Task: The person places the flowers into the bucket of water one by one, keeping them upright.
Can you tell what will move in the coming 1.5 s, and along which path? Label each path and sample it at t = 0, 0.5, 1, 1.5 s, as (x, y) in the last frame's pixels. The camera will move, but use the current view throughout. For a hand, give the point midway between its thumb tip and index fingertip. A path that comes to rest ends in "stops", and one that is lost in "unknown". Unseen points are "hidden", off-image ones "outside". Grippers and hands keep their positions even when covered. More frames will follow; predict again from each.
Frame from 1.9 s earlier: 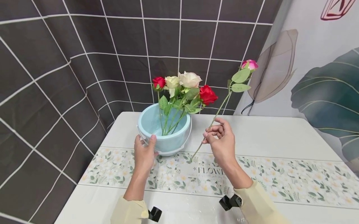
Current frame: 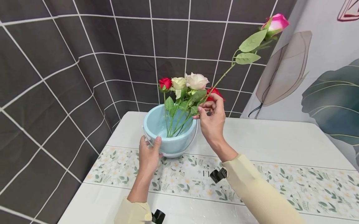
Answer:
pink rose with long stem: (230, 69) (215, 71) (210, 104) (216, 110)
right hand: (205, 101) (195, 107) (186, 120) (192, 120)

